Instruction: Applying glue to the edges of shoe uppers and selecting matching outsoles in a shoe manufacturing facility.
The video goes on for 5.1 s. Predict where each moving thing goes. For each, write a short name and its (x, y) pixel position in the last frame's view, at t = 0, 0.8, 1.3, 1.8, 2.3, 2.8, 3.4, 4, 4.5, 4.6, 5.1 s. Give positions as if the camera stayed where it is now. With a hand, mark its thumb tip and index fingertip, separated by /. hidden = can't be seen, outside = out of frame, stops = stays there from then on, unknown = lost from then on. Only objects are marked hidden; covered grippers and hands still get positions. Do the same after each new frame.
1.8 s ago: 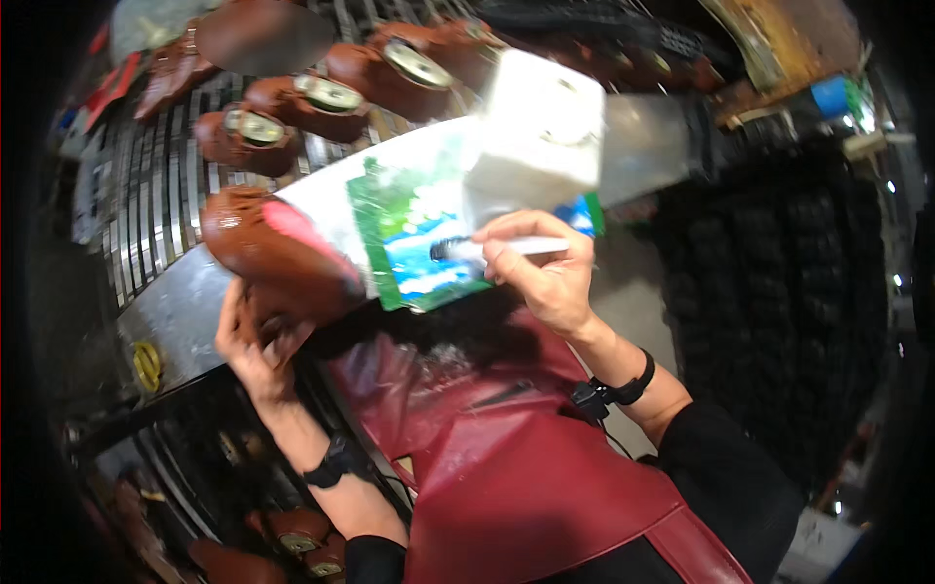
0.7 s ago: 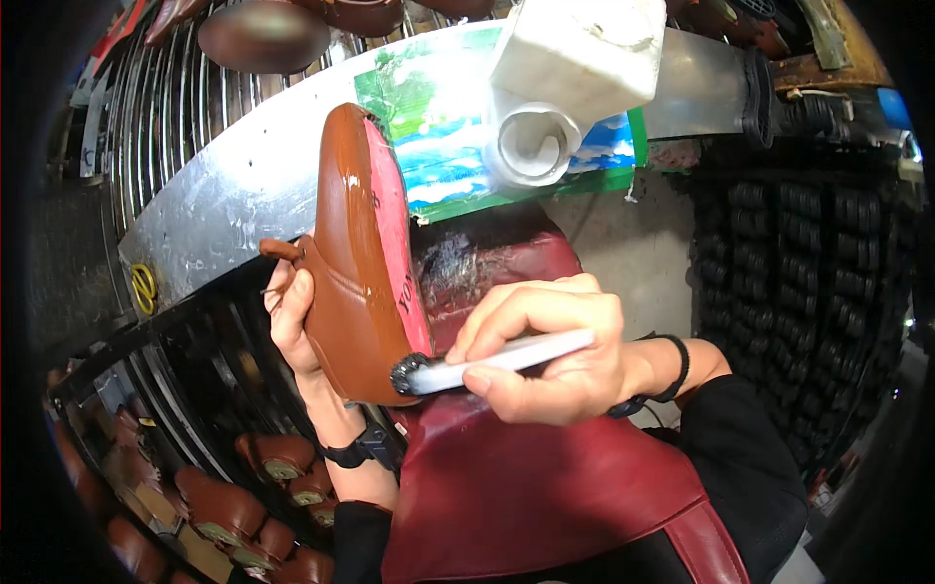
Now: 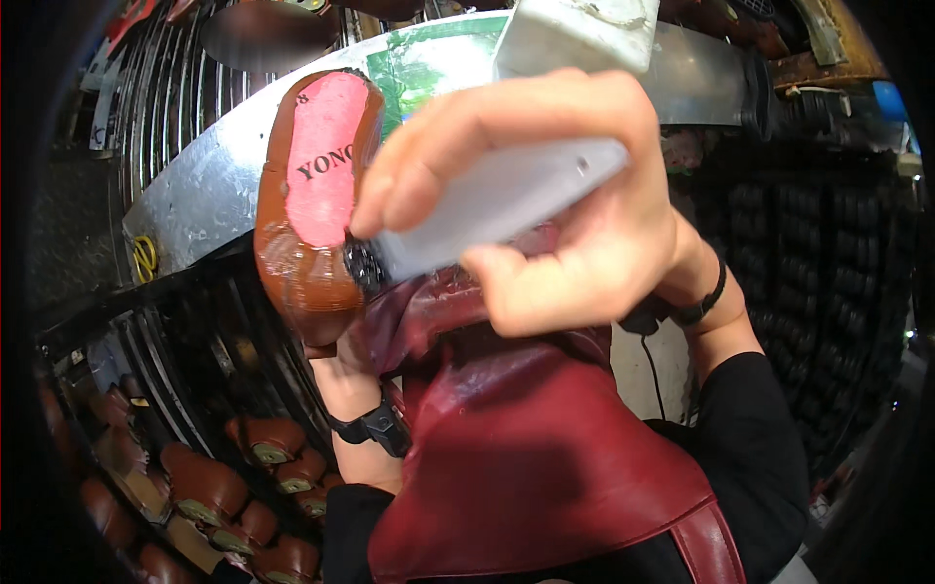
white-handled glue brush: (482, 209) (481, 118) (501, 98) (542, 124) (556, 134) (389, 136) (444, 339) (457, 261) (393, 63) (443, 90) (550, 128)
brown leather shoe upper: (314, 204) (217, 77) (245, 48) stops
brown leather shoe upper: (266, 437) (266, 437) (266, 437) (276, 415) (257, 278) (347, 247) (341, 243) (343, 214) (274, 110) (262, 117) (385, 237)
left hand: (326, 244)/(323, 216) (195, 63)/(174, 75) (253, 238)/(229, 241) (266, 401)/(271, 402) (268, 241)/(236, 228) (346, 247)/(320, 240) (340, 233)/(310, 214) (328, 198)/(286, 150) (303, 179)/(261, 117) (292, 184)/(245, 132) (348, 288)/(337, 231)
right hand: (483, 249)/(405, 223) (509, 92)/(498, 117) (536, 65)/(513, 74) (560, 108)/(547, 106) (562, 121)/(551, 128) (369, 131)/(374, 138) (444, 352)/(432, 336) (446, 292)/(423, 250) (389, 95)/(372, 68) (430, 94)/(430, 76) (575, 99)/(554, 121)

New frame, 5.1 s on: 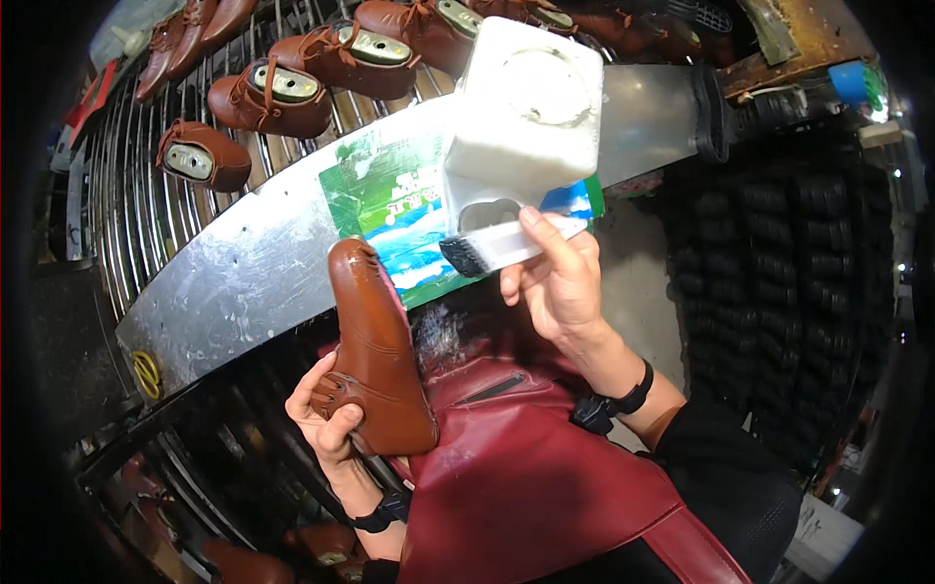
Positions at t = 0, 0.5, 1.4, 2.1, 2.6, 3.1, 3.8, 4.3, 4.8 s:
white-handled glue brush: (508, 242) (449, 341) (459, 413) (430, 253) (432, 215) (474, 243) (517, 246) (420, 306) (366, 264)
brown leather shoe upper: (374, 355) (366, 363) (312, 344) (168, 233) (187, 169) stops
brown leather shoe upper: (324, 543) (324, 543) (324, 543) hidden hidden (322, 534) (308, 426) (345, 363) (342, 374)
left hand: (352, 408)/(328, 351) (319, 405)/(328, 342) (284, 353)/(289, 316) (142, 229)/(137, 226) (190, 225)/(162, 240) (317, 554)/(317, 536) (332, 451)/(291, 412) (352, 366)/(326, 373) (341, 373)/(330, 372)
right hand: (529, 208)/(511, 233) (451, 334)/(447, 341) (459, 429)/(406, 424) (455, 220)/(432, 247) (459, 186)/(440, 202) (494, 223)/(477, 228) (509, 241)/(513, 231) (426, 287)/(418, 296) (354, 251)/(360, 265)

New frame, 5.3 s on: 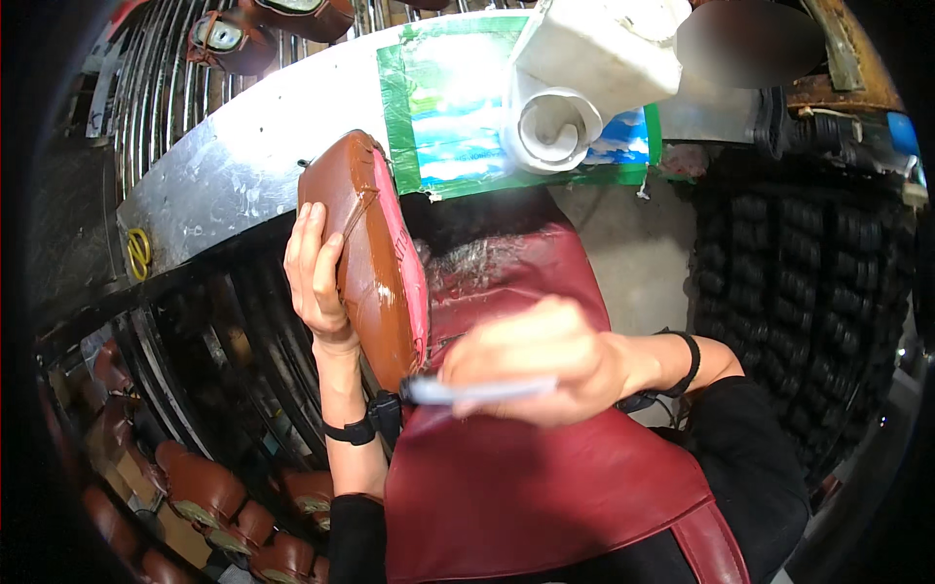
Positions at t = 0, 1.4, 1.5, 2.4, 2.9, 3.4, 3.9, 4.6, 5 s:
white-handled glue brush: (479, 390) (598, 140) (592, 141) (492, 299) (503, 321) (490, 238) (460, 147) (512, 88) (523, 136)
brown leather shoe upper: (365, 260) (316, 178) (326, 191) (373, 218) (347, 217) (312, 220) (232, 147) (221, 55) (221, 55)
left hand: (357, 246)/(335, 234) (298, 262)/(263, 193) (304, 269)/(275, 201) (307, 252)/(327, 190) (280, 222)/(305, 189) (341, 248)/(320, 209) (194, 151)/(190, 135) (226, 185)/(204, 188) (312, 468)/(301, 467)
right hand: (475, 387)/(451, 375) (592, 132)/(587, 131) (589, 133)/(586, 132) (485, 312)/(484, 294) (492, 343)/(479, 309) (490, 272)/(411, 263) (485, 125)/(464, 145) (546, 69)/(521, 71) (541, 120)/(523, 111)

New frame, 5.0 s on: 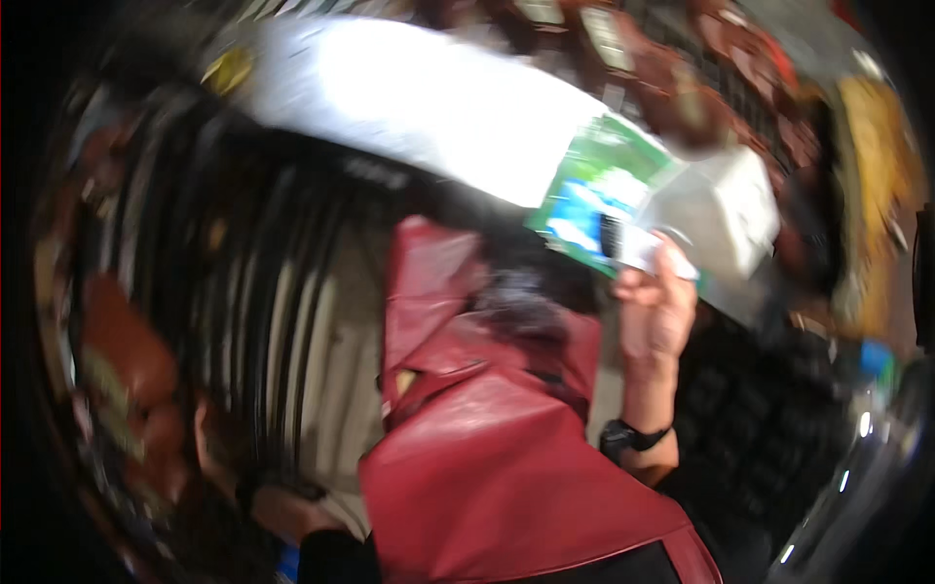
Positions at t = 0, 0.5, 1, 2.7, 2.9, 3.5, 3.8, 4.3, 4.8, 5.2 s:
white-handled glue brush: (646, 248) (665, 282) (608, 250) (694, 287) (671, 191) (668, 278) (686, 244) (618, 346) (659, 367) (728, 310)
brown leather shoe upper: (226, 435) (310, 244) (485, 240) (525, 172) (514, 101) (472, 242) (490, 275) (496, 240) (483, 204) (422, 176)
left hand: (230, 409)/(220, 401) (330, 274)/(324, 241) (458, 239)/(464, 217) (496, 180)/(528, 104) (467, 166)/(500, 91) (433, 265)/(431, 202) (449, 290)/(457, 223) (485, 218)/(495, 194) (462, 163)/(494, 162) (488, 198)/(466, 162)
right hand: (668, 247)/(653, 231) (660, 274)/(663, 270) (624, 242)/(608, 240) (680, 321)/(695, 278) (658, 208)/(662, 169) (680, 273)/(667, 270) (710, 243)/(690, 243) (620, 347)/(611, 346) (645, 377)/(654, 350) (716, 323)/(725, 294)

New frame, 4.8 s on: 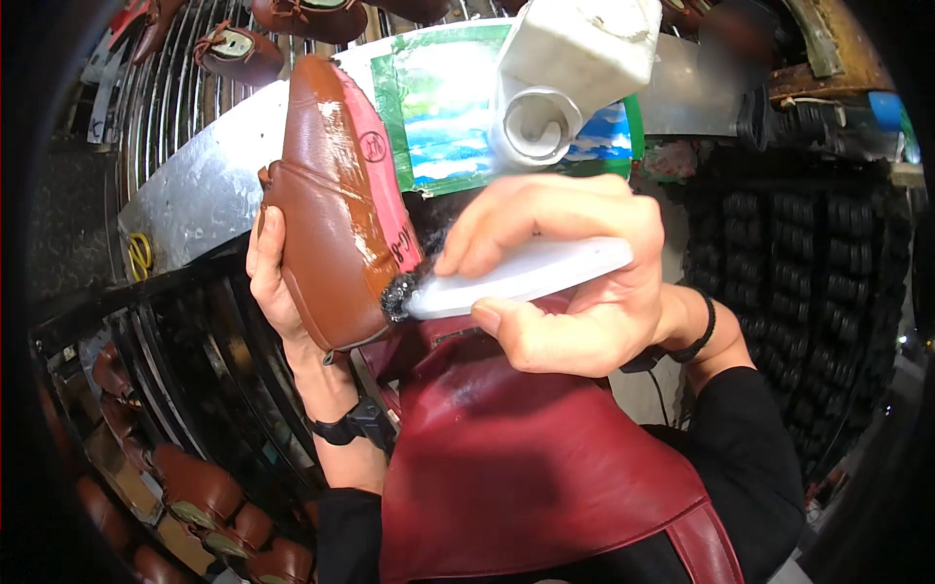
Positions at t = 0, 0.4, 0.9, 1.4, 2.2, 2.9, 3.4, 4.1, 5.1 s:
white-handled glue brush: (504, 280) (457, 176) (386, 123) (460, 99) (464, 142) (553, 150) (419, 183) (409, 214) (424, 237)
brown leather shoe upper: (336, 209) (290, 221) (303, 198) (212, 100) (209, 81) stops
brown leather shoe upper: hidden hidden hidden hidden (347, 547) (254, 278) (339, 248) (342, 246) (327, 205)
left hand: (267, 209)/(298, 181) (326, 206)/(300, 190) (234, 206)/(248, 173) (184, 73)/(174, 77) (289, 560)/(283, 556) (239, 249)/(214, 238) (331, 251)/(315, 244) (329, 247)/(314, 233) (309, 195)/(282, 145)
right hand: (495, 301)/(473, 269) (457, 206)/(407, 170) (410, 81)/(398, 109) (479, 72)/(457, 93) (489, 111)/(475, 123) (541, 146)/(548, 140) (420, 171)/(415, 172) (405, 218)/(402, 217) (422, 282)/(381, 236)

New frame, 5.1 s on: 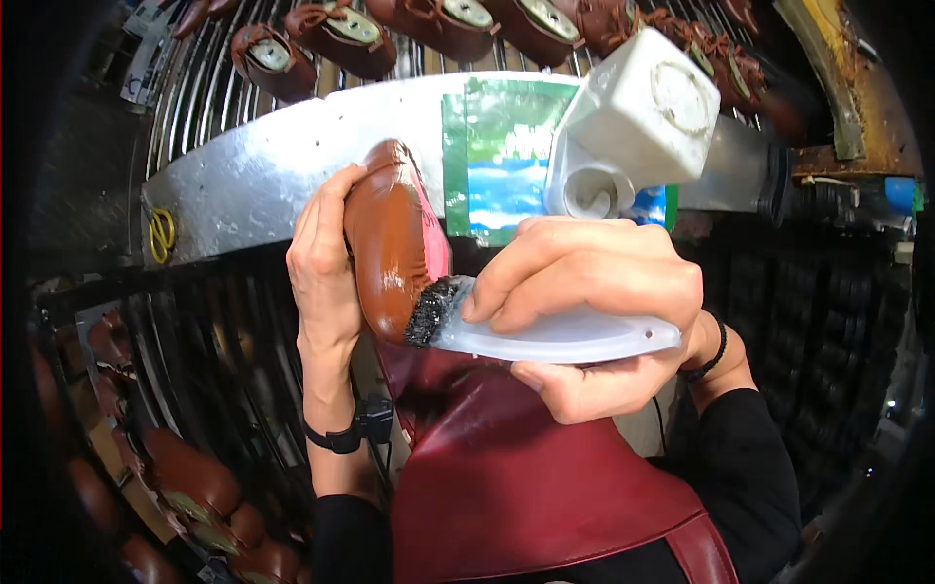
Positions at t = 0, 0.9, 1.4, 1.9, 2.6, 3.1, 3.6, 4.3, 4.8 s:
white-handled glue brush: (541, 324) (615, 216) (591, 225) (558, 387) (596, 308) (468, 227) (551, 183) (505, 226) (621, 217)
brown leather shoe upper: (394, 241) (408, 255) (448, 285) (421, 253) (382, 229) (336, 209) (246, 90) (247, 75) (247, 75)
left hand: (375, 226)/(360, 171) (378, 300)/(352, 227) (402, 319)/(402, 252) (358, 249)/(385, 213) (356, 249)/(364, 210) (272, 211)/(285, 181) (235, 60)/(224, 60) (320, 503)/(311, 511) (337, 382)/(313, 344)
right hand: (529, 357)/(508, 319) (618, 205)/(612, 207) (604, 202)/(591, 217) (542, 388)/(547, 377) (562, 341)/(531, 323) (504, 198)/(483, 214) (567, 159)/(542, 169) (523, 203)/(505, 216) (613, 213)/(616, 207)

